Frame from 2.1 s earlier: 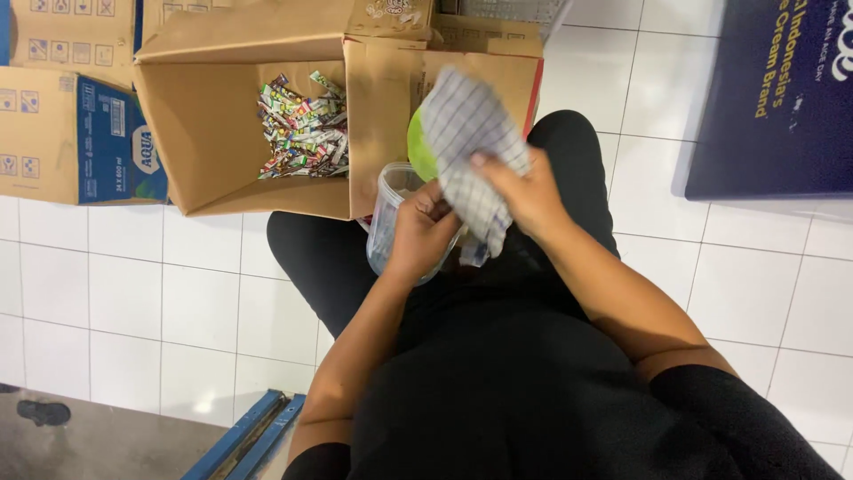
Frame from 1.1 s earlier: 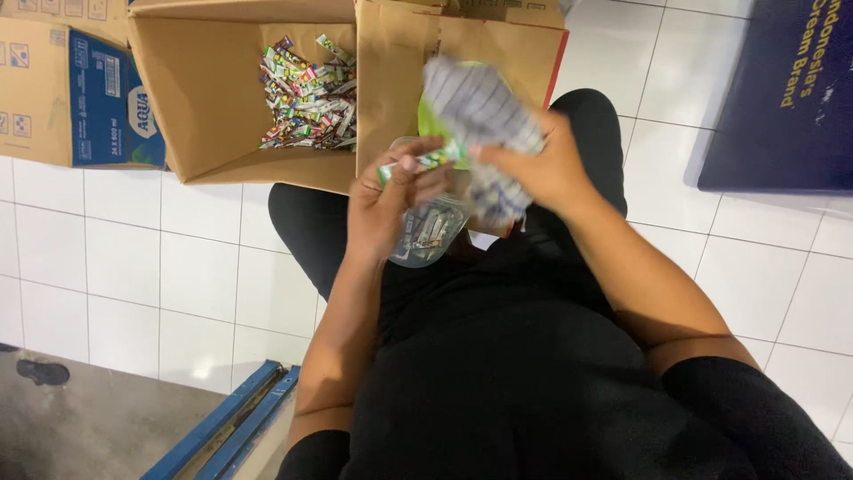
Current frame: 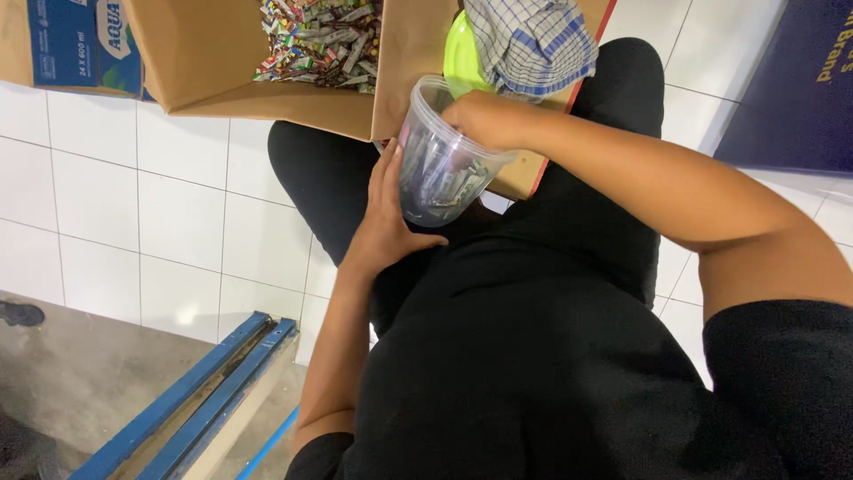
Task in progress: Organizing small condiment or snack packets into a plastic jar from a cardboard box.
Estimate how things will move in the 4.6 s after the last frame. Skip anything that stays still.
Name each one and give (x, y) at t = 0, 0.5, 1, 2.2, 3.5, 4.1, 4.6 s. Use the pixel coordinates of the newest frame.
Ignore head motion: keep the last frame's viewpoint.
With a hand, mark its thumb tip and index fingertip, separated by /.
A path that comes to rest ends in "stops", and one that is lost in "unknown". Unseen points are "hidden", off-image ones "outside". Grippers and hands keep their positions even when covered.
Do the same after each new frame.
checkered cloth: (533, 43) (533, 43) (533, 43) (533, 43) (533, 43) (533, 43) (506, 28)
right hand: (455, 170)/(448, 149) (472, 180)/(481, 171) (455, 191)/(440, 190) (460, 138)/(451, 130) (445, 170)/(435, 158) (442, 164)/(431, 152) (492, 79)/outside

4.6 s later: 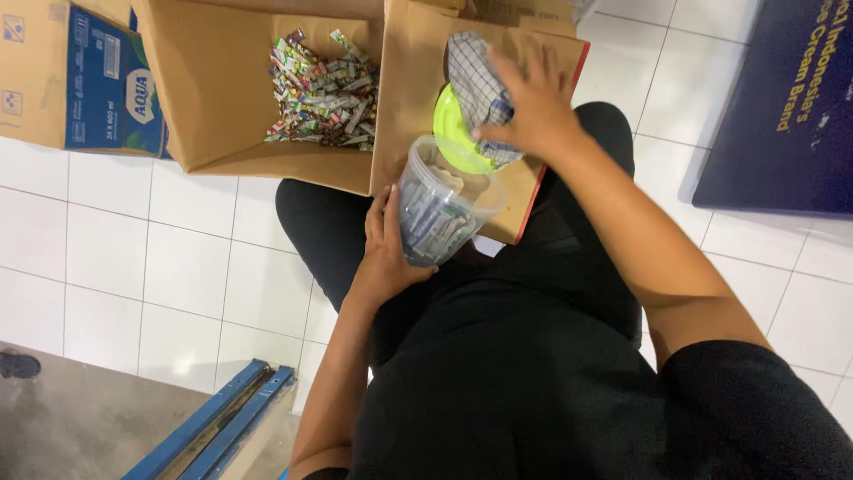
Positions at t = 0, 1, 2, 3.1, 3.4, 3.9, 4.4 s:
checkered cloth: (482, 96) (639, 61) (487, 98) (513, 106) (497, 83) stops
white stick packet: hidden hidden (388, 116) (427, 136) (452, 134) hidden hidden
left hand: (434, 272)/(390, 185) (363, 111)/(369, 95) (357, 119)/(355, 125) (390, 131)/(385, 132) (417, 135)/(412, 135) (307, 172)/(302, 156) (303, 169)/(307, 141)
right hand: (479, 131)/(488, 47) (658, 86)/(663, 67) (526, 122)/(536, 62) (509, 109)/(520, 78) (470, 141)/(466, 88) (425, 177)/(415, 171) (421, 181)/(416, 169)

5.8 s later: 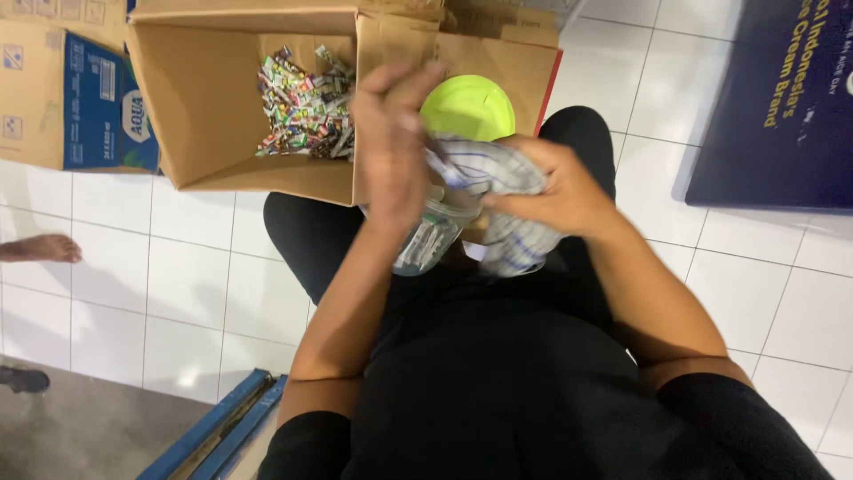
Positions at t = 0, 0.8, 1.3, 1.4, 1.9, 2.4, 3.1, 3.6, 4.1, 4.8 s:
checkered cloth: (504, 197) (518, 113) (518, 113) (518, 113) (518, 113) (518, 113) (523, 114) (529, 119) (546, 109) (411, 233)
dark packet with blue tip: (437, 163) (478, 188) hidden hidden hidden hidden hidden hidden hidden hidden
multicolored stick packet: hidden hidden hidden hidden hidden hidden hidden hidden (329, 154) (381, 183)
left hand: (411, 111)/(431, 83) (368, 148)/(367, 118) (385, 151)/(406, 152) (385, 148)/(404, 146) (388, 163)/(403, 153) (338, 176)/(346, 161) (384, 130)/(389, 125) (397, 136)/(398, 135) (316, 147)/(328, 142) (441, 218)/(430, 176)
right hand: (492, 206)/(484, 163) (493, 184)/(485, 173) (457, 236)/(455, 227) (457, 248)/(453, 236) (456, 233)/(454, 225) (475, 244)/(479, 227) (525, 123)/(521, 66) (556, 102)/(551, 61) (565, 87)/(570, 42) (474, 209)/(435, 184)

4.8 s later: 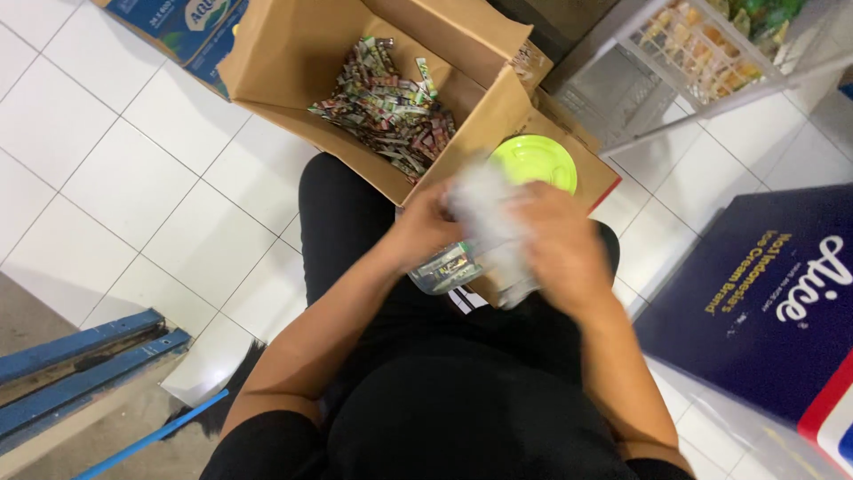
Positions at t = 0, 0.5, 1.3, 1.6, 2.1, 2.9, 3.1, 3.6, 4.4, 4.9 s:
checkered cloth: (490, 227) (567, 227) (568, 157) (568, 157) (568, 157) (583, 163) (561, 163) (599, 203) (525, 240) (522, 262)
clear plastic jar: (444, 260) (444, 260) (444, 260) (463, 248) (473, 239) (481, 226) (478, 228) (483, 235) (478, 229) (467, 231)
multicolored stick packet: (442, 174) (515, 237) (530, 200) (515, 228) hidden hidden hidden hidden hidden hidden
left hand: (476, 233)/(485, 195) (487, 242)/(500, 225) (497, 209)/(508, 183) (467, 264)/(487, 212) (450, 283)/(472, 248) (455, 279)/(459, 245) (455, 273)/(458, 239) (454, 278)/(446, 258) (444, 281)/(445, 184) (419, 172)/(421, 144)
right hand: (523, 240)/(517, 202) (559, 241)/(585, 194) (561, 195)/(551, 190) (547, 227)/(541, 220) (470, 273)/(461, 260) (538, 186)/(572, 139) (547, 189)/(544, 158) (610, 210)/(599, 182) (523, 234)/(521, 211) (527, 248)/(520, 229)

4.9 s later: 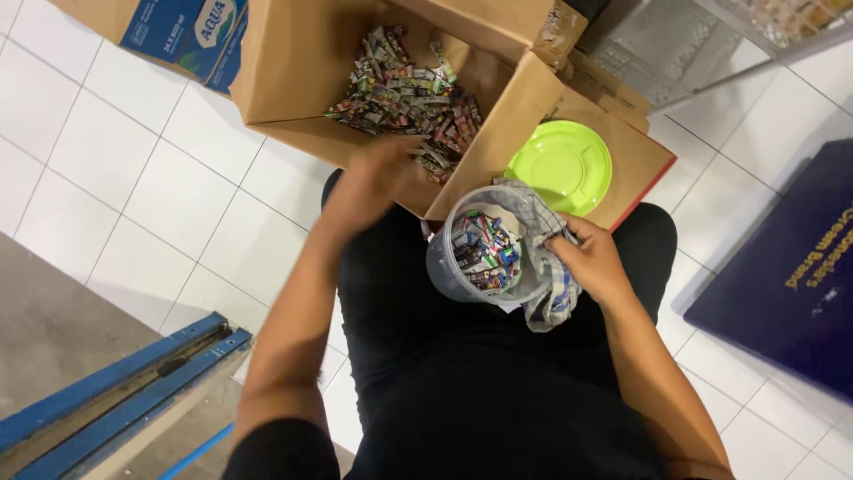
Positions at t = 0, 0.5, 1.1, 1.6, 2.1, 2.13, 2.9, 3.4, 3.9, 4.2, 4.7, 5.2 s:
checkered cloth: (544, 260) (544, 254) (536, 251) (452, 184) (567, 168) (562, 170) (584, 163) stops
clear plastic jar: (482, 247) (482, 247) (482, 247) (482, 247) (482, 247) (482, 247) (465, 252) (472, 244) (466, 230) (474, 223) (474, 219) (478, 234)
pink and white packet: hidden hidden (497, 151) (491, 169) (486, 185) (487, 186) hidden hidden hidden hidden hidden hidden
left hand: (419, 178)/(418, 146) (424, 134)/(415, 126) (482, 189)/(472, 191) (462, 208)/(466, 187) (460, 199)/(451, 204) (460, 198)/(450, 203) (456, 190)/(469, 162) (457, 195)/(470, 169) (430, 167)/(437, 146) (438, 126)/(444, 120) (433, 134)/(428, 131) (485, 205)/(486, 192)
right hand: (550, 243)/(542, 220) (545, 243)/(542, 219) (540, 234)/(533, 222) (493, 239)/(467, 199) (569, 175)/(579, 131) (561, 175)/(573, 130) (459, 266)/(461, 254) (457, 257)/(461, 253) (464, 308)/(460, 272) (469, 287)/(466, 262) (469, 279)/(467, 256) (523, 251)/(519, 256)

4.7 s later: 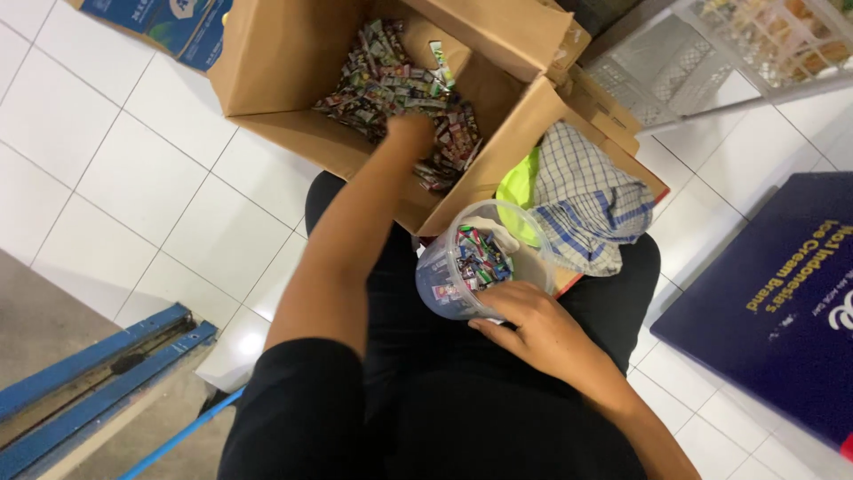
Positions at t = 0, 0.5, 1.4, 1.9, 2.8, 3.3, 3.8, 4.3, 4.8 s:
checkered cloth: (590, 197) (590, 197) (521, 242) (535, 255) (624, 226) stops
clear plastic jar: (482, 261) (484, 274) (484, 274) (484, 274) (494, 269) (504, 270) stops
brown packet with blue tip: hidden (515, 228) hidden hidden (538, 266) hidden hidden hidden hidden
left hand: (427, 141)/(421, 136) (497, 251)/(498, 237) (492, 257)/(498, 248) (486, 251)/(487, 243) (493, 243)/(502, 200) (503, 245)/(509, 202) (505, 243)/(515, 203) (508, 248)/(520, 206) (509, 250)/(523, 207)
right hand: (476, 328)/(475, 301) (533, 300)/(528, 303) (516, 269)/(521, 216) (533, 276)/(527, 234) (538, 276)/(529, 261) (476, 278)/(478, 270) (446, 223)/(437, 200) (459, 266)/(437, 251) (465, 268)/(454, 257)

